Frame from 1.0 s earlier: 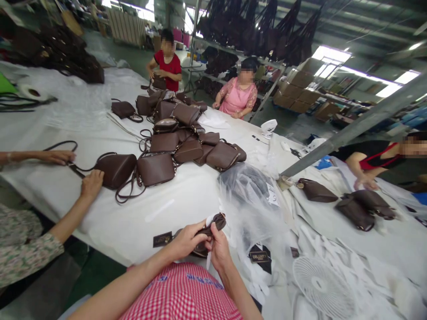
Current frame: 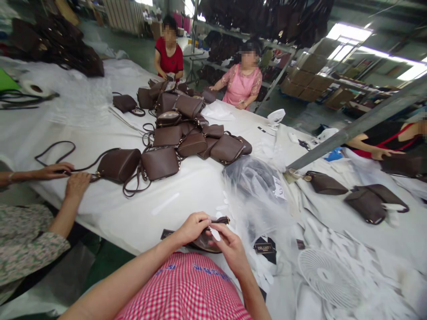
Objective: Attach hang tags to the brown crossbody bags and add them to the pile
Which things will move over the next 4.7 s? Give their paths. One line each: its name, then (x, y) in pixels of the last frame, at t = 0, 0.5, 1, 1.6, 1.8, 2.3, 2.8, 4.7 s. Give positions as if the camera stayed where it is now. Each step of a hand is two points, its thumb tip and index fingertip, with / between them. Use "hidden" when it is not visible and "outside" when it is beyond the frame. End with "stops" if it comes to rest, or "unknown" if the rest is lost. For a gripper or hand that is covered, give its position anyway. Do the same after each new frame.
white paper strip: (215, 234) (216, 229) (216, 226) (217, 228) (215, 232) (216, 226) stops
left hand: (211, 222)/(212, 231) (212, 224)/(220, 220) (212, 229)/(220, 223) (211, 230)/(216, 230) (211, 231)/(216, 231) (212, 225)/(216, 225) (214, 232)/(212, 236) (209, 230)/(216, 228)
right hand: (213, 236)/(211, 228) (216, 226)/(216, 232) (217, 223)/(220, 225) (221, 221)/(217, 225) (216, 223)/(214, 226) (222, 217)/(220, 221) (222, 210)/(219, 214) (218, 241)/(210, 239)

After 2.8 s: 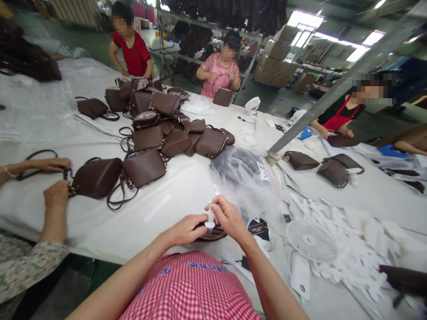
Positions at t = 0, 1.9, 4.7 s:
left hand: (209, 228)/(208, 232) (205, 227)/(211, 223) (207, 245)/(205, 251)
right hand: (213, 205)/(211, 209) (215, 235)/(207, 235) (210, 242)/(209, 247)

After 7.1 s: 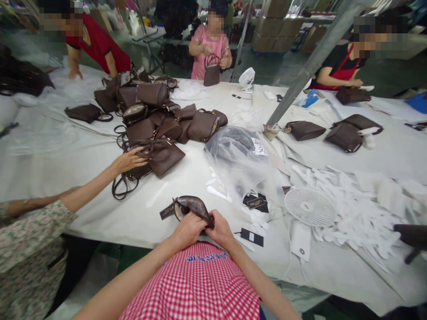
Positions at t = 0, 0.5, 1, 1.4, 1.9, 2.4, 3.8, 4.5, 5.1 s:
brown crossbody bag: (194, 213) (192, 212) (191, 212) (189, 209) (197, 216) (205, 217) (193, 217) (198, 214) (200, 214)
left hand: (206, 228)/(210, 228) (201, 223)/(206, 224) (208, 231)/(208, 230) (205, 221)/(203, 224) (191, 208)/(190, 212) (192, 206)/(190, 210) (189, 207)/(188, 208) (181, 200)/(186, 199) (184, 199)/(188, 199)
right hand: (208, 228)/(209, 221) (209, 227)/(211, 225) (205, 231)/(209, 230) (204, 224)/(207, 223) (213, 222)/(214, 224) (222, 222)/(223, 222) (197, 226)/(204, 218) (212, 219)/(211, 217) (217, 214)/(215, 212)

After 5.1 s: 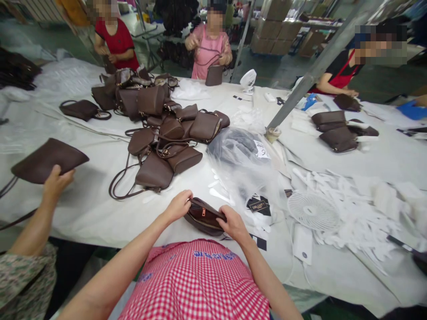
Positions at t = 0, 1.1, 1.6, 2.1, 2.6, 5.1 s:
brown crossbody bag: (205, 218) (216, 214) (216, 218) (212, 222) (213, 221) (204, 207)
left hand: (188, 203)/(193, 202) (211, 233)/(206, 205) (211, 230)/(210, 213) (200, 235)/(210, 216) (203, 231)/(211, 216) (192, 204)/(194, 192)
right hand: (223, 218)/(220, 216) (221, 213)/(218, 215) (207, 223)/(208, 231) (211, 224)/(213, 230) (210, 224)/(212, 232) unknown

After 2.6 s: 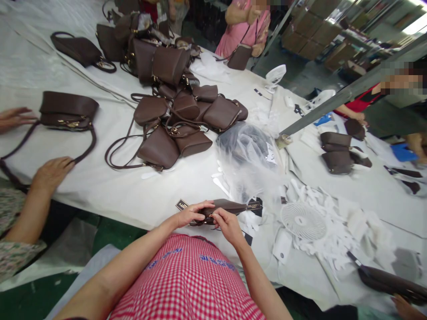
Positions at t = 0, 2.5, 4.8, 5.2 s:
brown crossbody bag: (217, 212) (208, 197) hidden hidden
translucent plastic bag of tags: (249, 155) (249, 155) (254, 140) (246, 143)
left hand: (206, 220)/(214, 207) (198, 191)/(199, 179) (237, 125)/(234, 127) (244, 124)/(240, 113)

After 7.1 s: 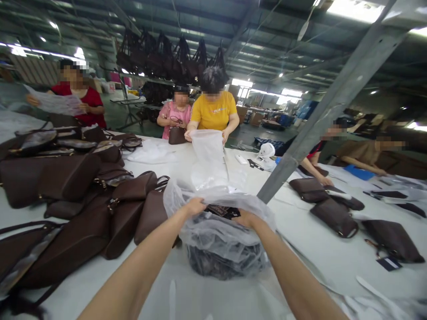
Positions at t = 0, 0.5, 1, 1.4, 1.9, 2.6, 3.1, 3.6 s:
translucent plastic bag of tags: (220, 233) (216, 249) (217, 248) (210, 244) (214, 232) (220, 241) (218, 241) (221, 248)
bundle of black hang tags: (222, 212) (216, 250) (218, 247) (215, 244) (216, 224) (209, 222) (209, 212) hidden
left hand: (208, 214)/(213, 212) (201, 263)/(203, 231) unknown
right hand: (232, 224)/(230, 213) (235, 265)/(231, 229) (237, 256)/(228, 236) (235, 244)/(220, 224) (232, 227)/(221, 216) (218, 231)/(213, 213) (224, 225)/(220, 219) unknown

